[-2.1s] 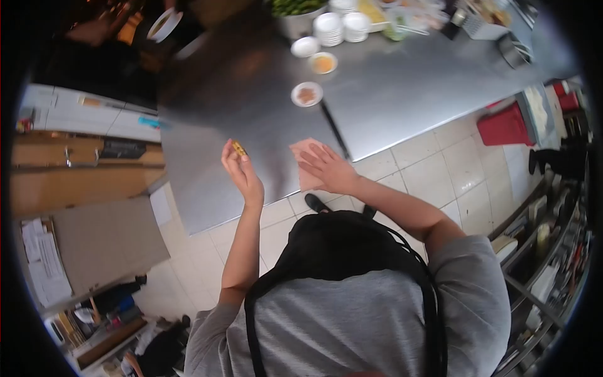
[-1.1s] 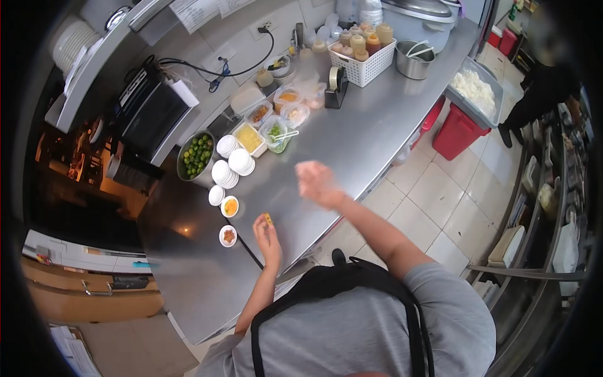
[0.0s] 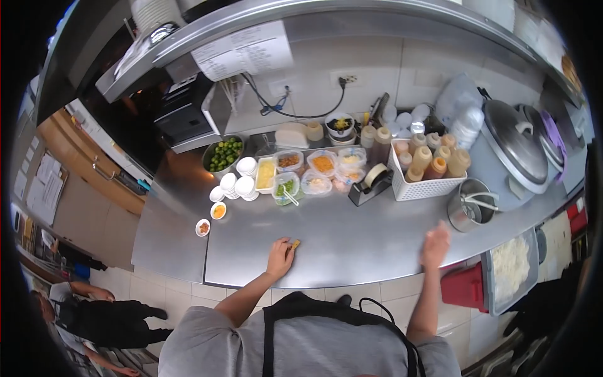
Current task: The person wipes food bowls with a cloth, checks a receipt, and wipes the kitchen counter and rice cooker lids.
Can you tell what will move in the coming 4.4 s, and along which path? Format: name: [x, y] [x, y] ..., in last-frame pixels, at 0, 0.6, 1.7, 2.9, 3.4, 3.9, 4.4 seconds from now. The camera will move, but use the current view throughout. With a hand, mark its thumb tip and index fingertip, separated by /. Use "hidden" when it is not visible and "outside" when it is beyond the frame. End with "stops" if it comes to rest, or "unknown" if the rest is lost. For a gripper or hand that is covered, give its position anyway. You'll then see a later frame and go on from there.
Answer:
pink cloth: [438, 238] [340, 252] [250, 261] [440, 278] [366, 214] [328, 216] [328, 216]
small yellow cutter: [295, 245] [237, 232] stops
large white bowl of beef and broccoli: hidden hidden [419, 270] [398, 239] [316, 249] stops
left hand: [292, 248]/[290, 244] [237, 235]/[231, 225] [235, 232]/[233, 227] [380, 219]/[386, 214] [299, 232]/[306, 223] [297, 230]/[300, 214] [332, 200]/[334, 195]
right hand: [431, 232]/[442, 221] [346, 254]/[341, 247] [259, 275]/[255, 260] [450, 268]/[446, 271] [381, 199]/[380, 197] [304, 228]/[306, 226] [329, 197]/[326, 190]

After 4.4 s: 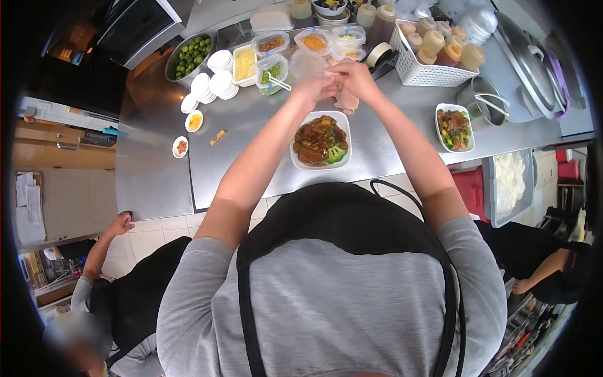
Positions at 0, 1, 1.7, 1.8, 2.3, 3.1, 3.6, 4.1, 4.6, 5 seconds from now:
pink cloth: [347, 100] [347, 100] [368, 125] [371, 121] [361, 119] [361, 119] [361, 137] [321, 110] [360, 116] [356, 130]
large white bowl of beef and broccoli: [320, 140] [322, 140] [316, 135] [316, 133] [316, 135] [316, 135] [303, 133] [277, 123] [330, 102] [328, 100]
left hand: [337, 76]/[337, 72] [297, 117]/[295, 117] [284, 128]/[282, 127] [284, 122]/[283, 115] [311, 102]/[312, 99] [298, 107]/[297, 105] [276, 144]/[282, 136] [247, 147]/[253, 135] [293, 119]/[302, 110] [302, 119]/[307, 108]
right hand: [333, 74]/[328, 66] [297, 113]/[293, 117] [372, 123]/[373, 123] [377, 102]/[380, 103] [326, 105]/[333, 105] [362, 128]/[353, 124] [364, 138]/[358, 125] [319, 111]/[321, 100] [351, 82]/[334, 75] [374, 101]/[356, 94]

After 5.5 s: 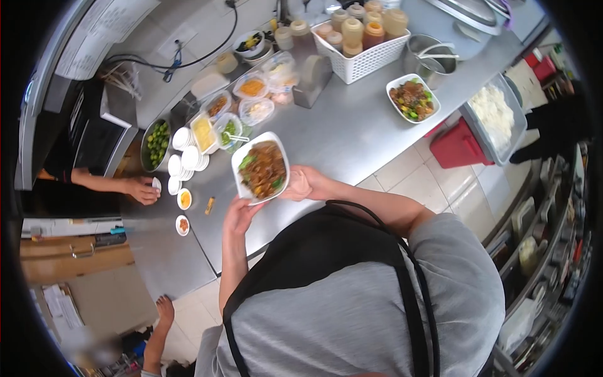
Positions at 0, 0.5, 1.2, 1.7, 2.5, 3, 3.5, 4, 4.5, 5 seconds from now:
pink cloth: [296, 184] [310, 139] [454, 147] [465, 124] [363, 100] [368, 121] [367, 134] [360, 133] [364, 124] [373, 113]
large white bowl of beef and broccoli: [261, 170] [231, 191] stops
smaller white bowl of meat and broccoli: [413, 99] [413, 99] [415, 99] [405, 106] [332, 142] [331, 143] [333, 143] [326, 137] [313, 145] [314, 144]
left hand: [248, 198]/[252, 185] [217, 209]/[214, 205] [398, 75]/[392, 71] [394, 82]/[399, 78] [304, 147]/[301, 131] [304, 153]/[300, 136] [308, 159]/[310, 143] [303, 157]/[301, 142] [290, 165]/[289, 151] [291, 165]/[291, 151]
right hand: [290, 159]/[278, 162] [311, 144]/[312, 134] [454, 140]/[453, 137] [469, 115]/[464, 114] [337, 113]/[339, 110] [360, 127]/[364, 127] [361, 125]/[359, 123] [358, 120]/[352, 117] [365, 123]/[364, 119] [366, 99]/[369, 97]

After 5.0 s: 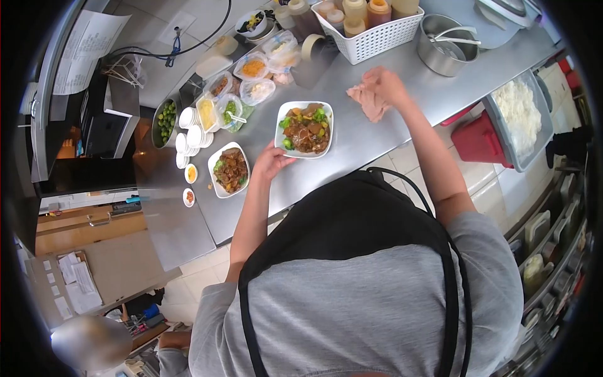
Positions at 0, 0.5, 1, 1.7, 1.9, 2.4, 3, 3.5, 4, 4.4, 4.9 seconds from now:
pink cloth: [369, 100] [369, 100] [364, 108] [364, 108] [344, 119] [327, 131] [315, 116] [308, 118] [321, 111] [217, 202] [366, 126]
large white bowl of beef and broccoli: [229, 170] [229, 170] [229, 170] [229, 170] [229, 170] [229, 170] [229, 170] [229, 170] [192, 193] [168, 227] [160, 209]
smaller white bowl of meat and broccoli: [304, 129] [306, 128] [305, 127] [304, 127] [303, 128] [182, 184] [169, 215] [145, 158] stops
left hand: [284, 148]/[286, 133] [284, 148]/[286, 133] [285, 149]/[286, 133] [285, 149]/[286, 135] [281, 150]/[283, 136] [185, 212]/[183, 204] [169, 224]/[168, 220] [208, 197]/[214, 191] [191, 214]/[194, 210] [174, 238]/[174, 233] [167, 220]/[168, 218]
right hand: [366, 83]/[370, 81] [364, 76]/[369, 76] [329, 108]/[334, 108] [340, 131]/[334, 130] [349, 136]/[345, 132] [335, 124]/[331, 120] [256, 173]/[262, 161] [293, 128]/[293, 115] [311, 115]/[320, 98] [228, 215]/[213, 198] [346, 124]/[354, 108]

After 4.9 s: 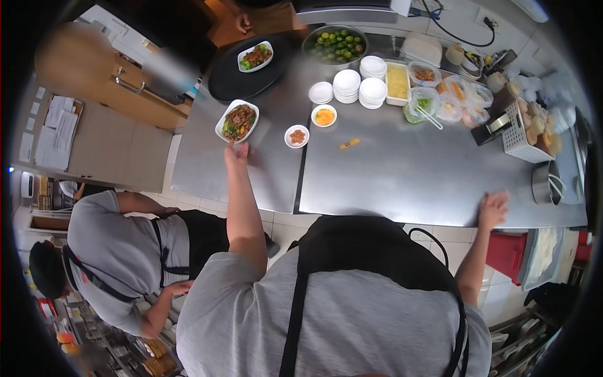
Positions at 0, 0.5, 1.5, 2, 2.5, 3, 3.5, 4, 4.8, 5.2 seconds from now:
pink cloth: [497, 203] [409, 176] [529, 221] [521, 190] [521, 191] [520, 190] [520, 189] [521, 189] [442, 171] [486, 176]
large white bowl of beef and broccoli: [237, 122] [238, 70] stops
left hand: [235, 139]/[234, 138] [307, 125]/[298, 115] [513, 1]/outside unknown
right hand: [487, 191]/[500, 186] [400, 186]/[411, 161] [535, 213]/[536, 210] [510, 178]/[521, 176] [511, 178]/[521, 175] [511, 179]/[520, 176] [511, 179]/[520, 176] [511, 179]/[521, 176] [432, 181]/[441, 161] [475, 181]/[481, 166]

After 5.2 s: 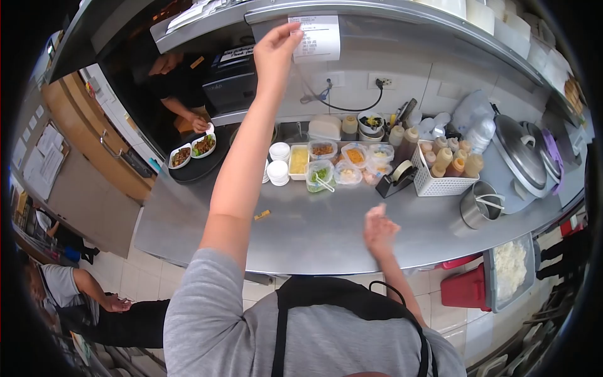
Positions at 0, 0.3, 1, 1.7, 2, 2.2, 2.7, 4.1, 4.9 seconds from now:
pink cloth: [379, 220] [452, 238] [291, 255] [289, 260] [336, 249] [347, 237] [289, 273] [313, 232] [360, 239]
white paper receipt: [316, 39] [290, 48] [279, 42] stops
small white dish of brown garnish: [222, 211] [222, 211] [222, 211] [222, 211] [222, 211] [222, 211] [222, 211] [226, 213] [267, 194]
left hand: [299, 34]/[298, 26] [274, 36]/[268, 27] [262, 260]/[258, 254] [275, 307]/[273, 307] [275, 299]/[272, 300] [270, 319]/[266, 320] [272, 343]/[267, 345] [219, 213]/[220, 210] [258, 192]/[259, 188]
right hand: [371, 227]/[375, 213] [436, 231]/[454, 224] [292, 279]/[280, 260] [290, 263]/[281, 261] [335, 237]/[327, 236] [342, 215]/[337, 206] [292, 277]/[281, 269] [303, 235]/[310, 217] [352, 233]/[363, 221]

